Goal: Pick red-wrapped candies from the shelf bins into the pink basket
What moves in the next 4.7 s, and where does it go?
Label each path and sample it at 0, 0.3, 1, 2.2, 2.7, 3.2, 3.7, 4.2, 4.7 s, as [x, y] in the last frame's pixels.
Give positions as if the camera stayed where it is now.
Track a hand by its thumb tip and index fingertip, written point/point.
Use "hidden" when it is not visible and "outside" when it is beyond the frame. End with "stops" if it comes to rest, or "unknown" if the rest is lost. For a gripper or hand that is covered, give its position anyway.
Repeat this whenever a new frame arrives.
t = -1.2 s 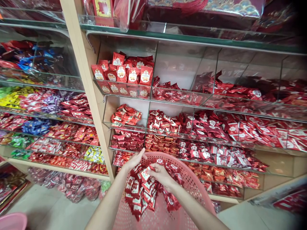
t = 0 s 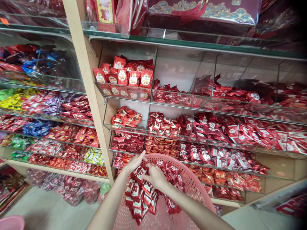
red-and-white wrapped candy: hidden [145, 166] [148, 164] [148, 171] [143, 174] hidden hidden hidden hidden
left hand: [145, 151]/[148, 162] [145, 151]/[147, 162] [150, 162]/[142, 167] [148, 154]/[148, 163] stops
right hand: [142, 175]/[145, 168] [146, 168]/[145, 170] [152, 158]/[152, 161] [150, 162]/[152, 168] [145, 167]/[149, 172] [160, 135]/[159, 140] [165, 131]/[161, 126] [165, 131]/[163, 126] [166, 125]/[166, 126]

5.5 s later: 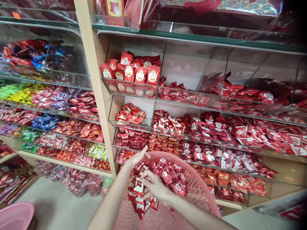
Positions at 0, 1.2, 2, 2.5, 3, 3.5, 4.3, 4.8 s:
right hand: [139, 178]/[142, 178] [133, 185]/[130, 182] [129, 185]/[134, 171] [130, 186]/[134, 171] [130, 186]/[134, 171] [129, 184]/[134, 167] [170, 127]/[172, 126] [173, 133]/[179, 124]

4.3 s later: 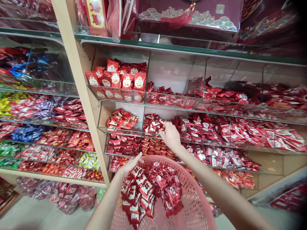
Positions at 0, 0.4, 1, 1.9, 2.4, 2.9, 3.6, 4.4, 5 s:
red-and-white wrapped candy: hidden hidden [169, 125] [137, 169] [139, 164] hidden hidden hidden hidden
red-and-white wrapped candy: hidden hidden hidden hidden hidden hidden [166, 127] [128, 187] hidden
right hand: [160, 131]/[163, 130] [165, 136]/[170, 127] [172, 128]/[171, 124] [139, 166]/[137, 162] [139, 164]/[138, 163] [160, 133]/[159, 131] [166, 128]/[171, 123] [129, 191]/[128, 183] [127, 184]/[126, 184]

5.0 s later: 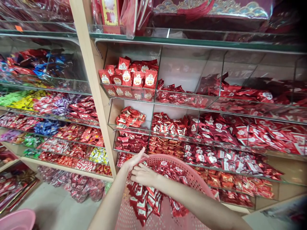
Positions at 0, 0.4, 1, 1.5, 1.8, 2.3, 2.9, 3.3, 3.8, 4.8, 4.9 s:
red-and-white wrapped candy: hidden hidden [174, 130] [164, 156] [156, 185] [147, 183] [145, 181] hidden hidden hidden hidden
red-and-white wrapped candy: hidden hidden hidden hidden hidden hidden hidden hidden [169, 127] [154, 164] [156, 157]
right hand: [134, 179]/[134, 180] [144, 165]/[141, 163] [175, 126]/[173, 126] [169, 155]/[171, 156] [159, 179]/[162, 180] [146, 180]/[151, 177] [144, 176]/[150, 175] [154, 159]/[157, 166] [169, 125]/[173, 127] [152, 167]/[153, 167] [157, 159]/[160, 162]

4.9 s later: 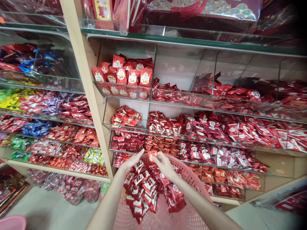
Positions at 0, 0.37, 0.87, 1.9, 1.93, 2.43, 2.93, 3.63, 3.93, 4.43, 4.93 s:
red-and-white wrapped candy: [153, 156] [160, 164] [148, 169] hidden hidden hidden hidden hidden hidden hidden hidden
right hand: [154, 158]/[156, 160] [159, 156]/[156, 158] [151, 171]/[145, 166] [146, 175]/[142, 174] [145, 175]/[141, 174] [147, 178]/[140, 172] [152, 167]/[149, 167] [155, 170]/[149, 167] [153, 172]/[145, 167] [150, 178]/[145, 167] [148, 177]/[144, 164]

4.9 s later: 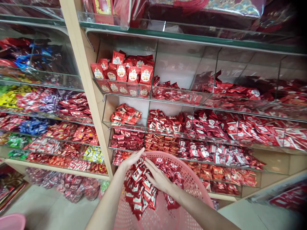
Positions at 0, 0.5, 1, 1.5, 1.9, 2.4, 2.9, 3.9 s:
red-and-white wrapped candy: hidden hidden hidden hidden [164, 124] [155, 173] [157, 174] [151, 180]
right hand: [148, 175]/[144, 162] [148, 173]/[144, 160] [163, 124]/[158, 120] [158, 122]/[154, 120] [163, 120]/[162, 121] [157, 162]/[156, 164] [159, 171]/[159, 168] [150, 191]/[152, 177]

